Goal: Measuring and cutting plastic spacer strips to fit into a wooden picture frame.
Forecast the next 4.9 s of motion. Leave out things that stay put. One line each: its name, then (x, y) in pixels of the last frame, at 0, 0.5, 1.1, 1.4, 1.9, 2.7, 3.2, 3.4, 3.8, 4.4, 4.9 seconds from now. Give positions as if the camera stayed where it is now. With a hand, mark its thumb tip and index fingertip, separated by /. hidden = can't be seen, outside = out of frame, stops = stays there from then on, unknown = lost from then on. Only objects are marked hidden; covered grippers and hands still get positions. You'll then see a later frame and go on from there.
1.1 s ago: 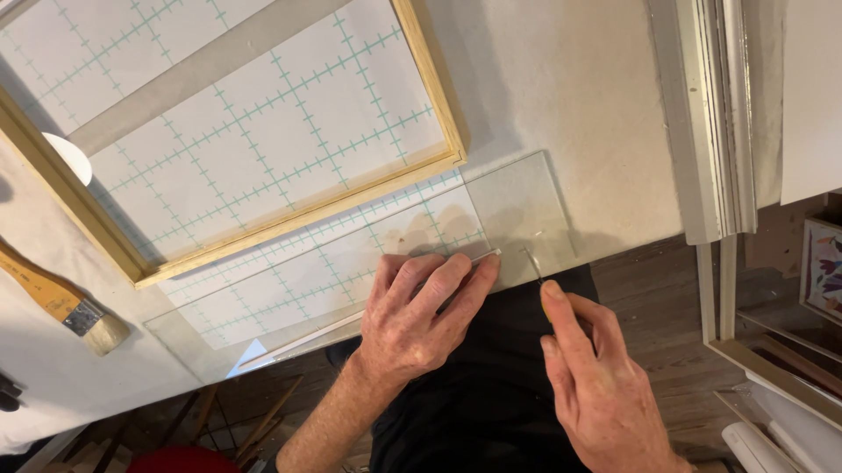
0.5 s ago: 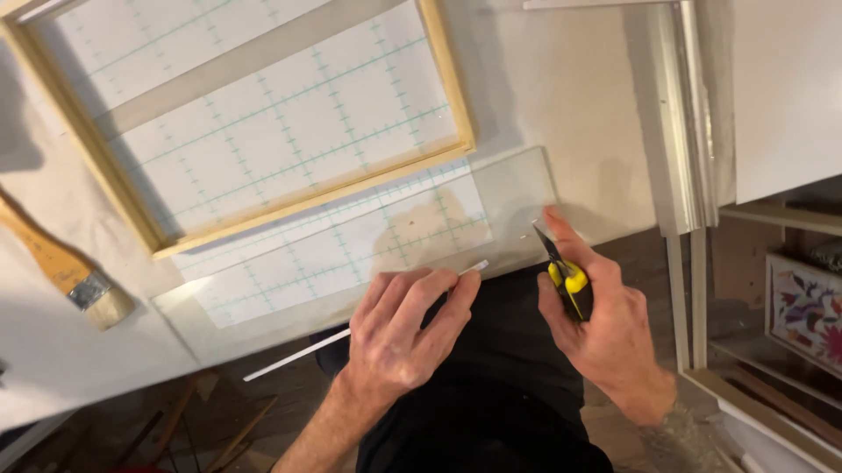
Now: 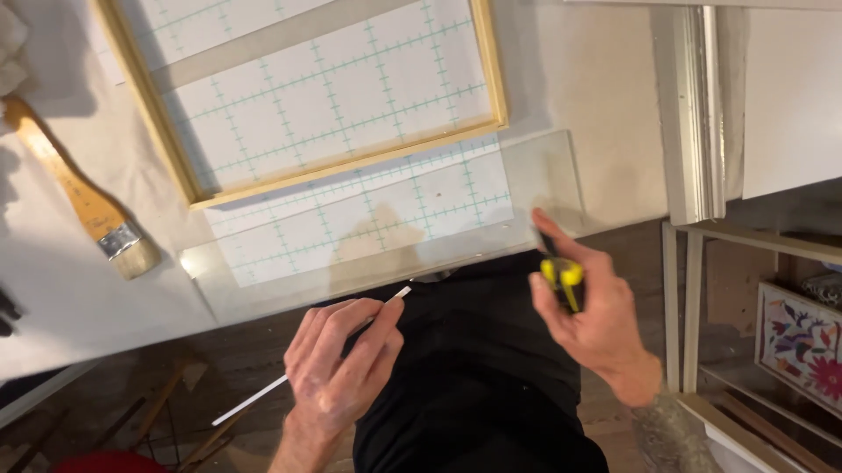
yellow and black utility knife: (560, 275) (546, 321) (585, 170) (573, 189) (573, 189) (547, 295) (535, 289) (534, 291) (535, 289) (574, 310) (666, 296)
thin white plastic spacer strip: (313, 359) (288, 374) (308, 362) (315, 372) (320, 332) (382, 274) (381, 264) (381, 264) (381, 264) (384, 265) (384, 271)
left hand: (382, 314)/(391, 298) (361, 323)/(367, 307) (416, 335)/(424, 318) (415, 367)/(418, 339) (429, 317)/(435, 299) (481, 265)/(497, 239) (484, 271)/(502, 235) (483, 269)/(501, 236) (478, 269)/(496, 239) (478, 262)/(497, 240) (482, 255)/(498, 240)
right hand: (536, 274)/(559, 244) (527, 313)/(539, 283) (572, 166)/(611, 111) (472, 331)/(469, 282) (585, 187)/(613, 151) (526, 313)/(557, 258) (526, 305)/(544, 252) (526, 308)/(543, 255) (528, 306)/(540, 251) (555, 314)/(581, 264) (656, 331)/(653, 273)

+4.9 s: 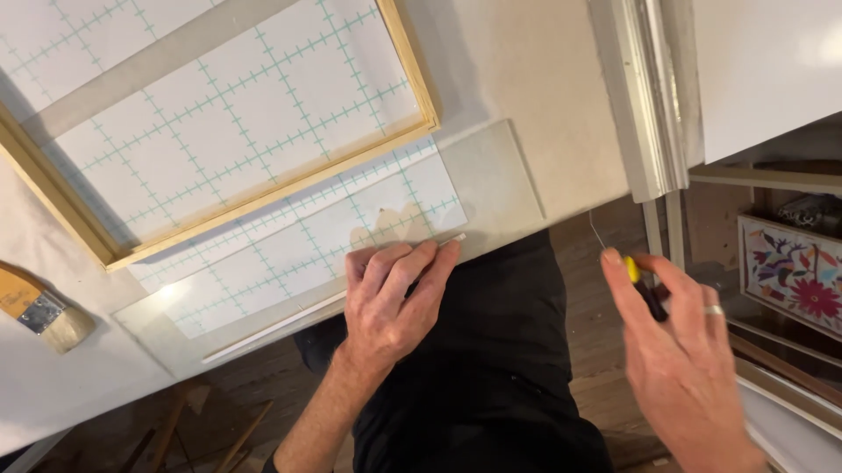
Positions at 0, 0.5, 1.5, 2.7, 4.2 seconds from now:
yellow and black utility knife: (637, 276) (580, 172) (524, 207) stops
thin white plastic spacer strip: (335, 301) (321, 375) (263, 438) outside hidden
left hand: (440, 264)/(452, 247) (430, 344)/(438, 317) (369, 407)/(349, 391) (336, 465)/(321, 444) (225, 392)/(176, 378)
right hand: (632, 313)/(619, 254) (565, 186)/(586, 109) (410, 370)/(392, 359) (394, 427)/(371, 422) unknown

